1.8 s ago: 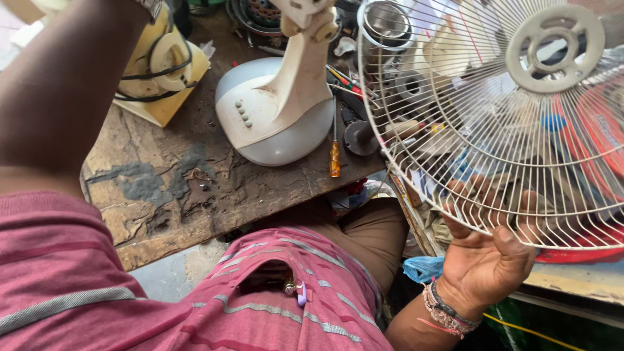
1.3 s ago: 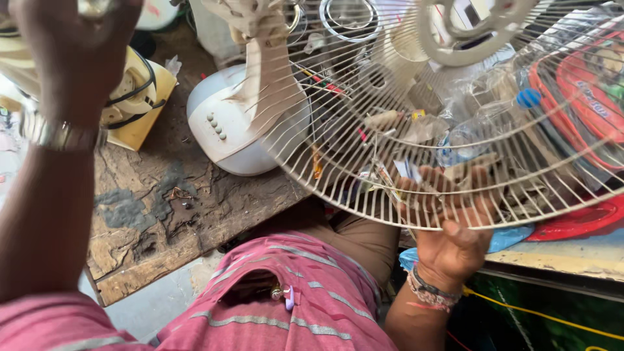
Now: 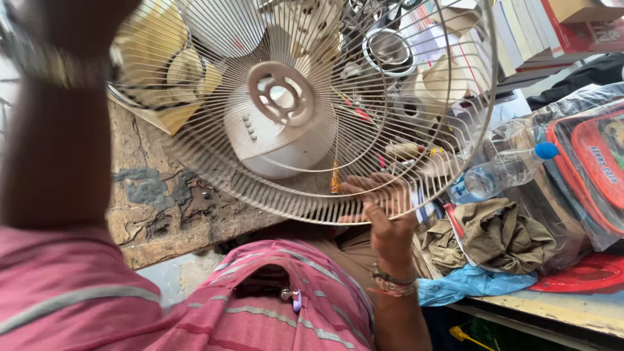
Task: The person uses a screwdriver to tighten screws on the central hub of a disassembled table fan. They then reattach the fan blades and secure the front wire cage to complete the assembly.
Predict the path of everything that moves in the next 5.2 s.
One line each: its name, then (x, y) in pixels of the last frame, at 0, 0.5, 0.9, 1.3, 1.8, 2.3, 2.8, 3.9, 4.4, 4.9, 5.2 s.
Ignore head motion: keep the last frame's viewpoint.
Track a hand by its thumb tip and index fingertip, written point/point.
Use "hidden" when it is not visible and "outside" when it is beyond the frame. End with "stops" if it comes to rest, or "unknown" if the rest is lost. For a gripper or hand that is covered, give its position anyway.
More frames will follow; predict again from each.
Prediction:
white wire fan cage: (293, 93) (270, 31) (273, 29) (282, 36) (301, 32) (300, 31) (300, 27) (326, 31) (337, 41) (350, 53) (339, 62)
left hand: outside (195, 114)/(165, 103) (215, 109)/(199, 92) (220, 118)/(206, 103) (233, 97)/(219, 82) (238, 92)/(223, 80) (239, 87)/(226, 79) (306, 8)/outside unknown
right hand: (368, 201)/(375, 173) (338, 153)/(349, 118) (328, 155)/(342, 126) (326, 167)/(343, 136) (345, 157)/(367, 123) (366, 138)/(385, 109) (371, 130)/(381, 107) (380, 123)/(391, 102) (422, 178)/(433, 170) (412, 191)/(421, 185) (425, 125)/(461, 103)

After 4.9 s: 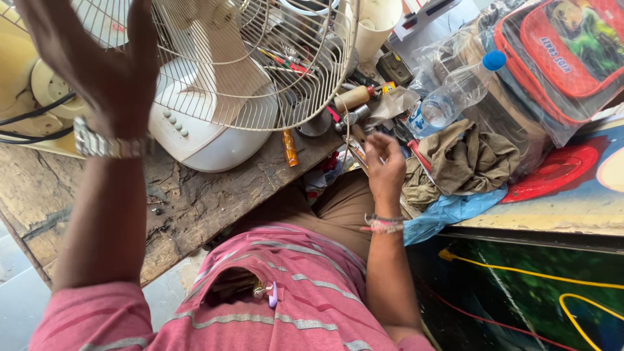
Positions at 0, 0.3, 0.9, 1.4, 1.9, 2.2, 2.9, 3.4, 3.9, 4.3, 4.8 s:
white wire fan cage: (205, 21) (194, 37) stops
cream cup-shaped plastic motor cover: (373, 22) (373, 22) (391, 60) (340, 166) (299, 185) (292, 181) (258, 193) (263, 193) (258, 192) (258, 195) (247, 203)
small white round cap knob: hidden hidden hidden hidden hidden (304, 192) (232, 201) (186, 206) stops
white ridged plastic lock nut: hidden hidden hidden hidden hidden hidden (259, 197) hidden hidden hidden (257, 167)
left hand: (137, 6)/outside (238, 160)/(218, 143) (292, 213)/(300, 202) (347, 205)/(350, 195) (317, 185)/(317, 179) (308, 223)/(320, 201) (206, 187)/(201, 176) (279, 200)/(278, 189) (279, 199)/(273, 192) (269, 205)/(268, 196) (254, 185)/(247, 156)
right hand: (368, 145)/(375, 135) (364, 71)/(394, 37) (374, 93)/(380, 92) (347, 214)/(354, 207) (317, 226)/(314, 218) (317, 222)/(313, 216) (283, 222)/(283, 214) (280, 223)/(281, 214) (276, 223)/(278, 213) (279, 223)/(279, 210) (284, 190)/(296, 152)

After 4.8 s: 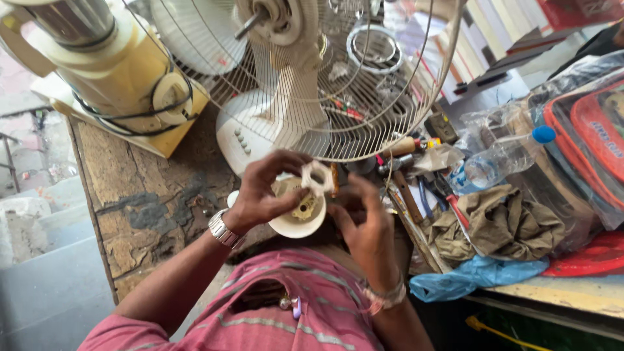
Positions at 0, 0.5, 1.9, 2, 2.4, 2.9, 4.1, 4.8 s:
white wire fan cage: (297, 34) (297, 34) (286, 26) (287, 21) (290, 15) (287, 13) (287, 15) (284, 10)
white ridged plastic lock nut: (317, 177) (311, 162) (248, 31) (250, 31) (243, 53) (230, 29) (270, 14) (270, 14)
left hand: (307, 194)/(307, 167) (300, 189)/(307, 147) (271, 52)/outside (272, 50)/outside (265, 73)/(222, 23) (250, 44)/outside (289, 26)/outside (289, 30)/(254, 1)
right hand: (331, 205)/(349, 174) (308, 178)/(318, 151) (417, 83)/(427, 61) (420, 80)/(432, 57) (428, 75)/(447, 51) (424, 76)/(451, 50) (424, 75)/(447, 53) (421, 75)/(444, 49)

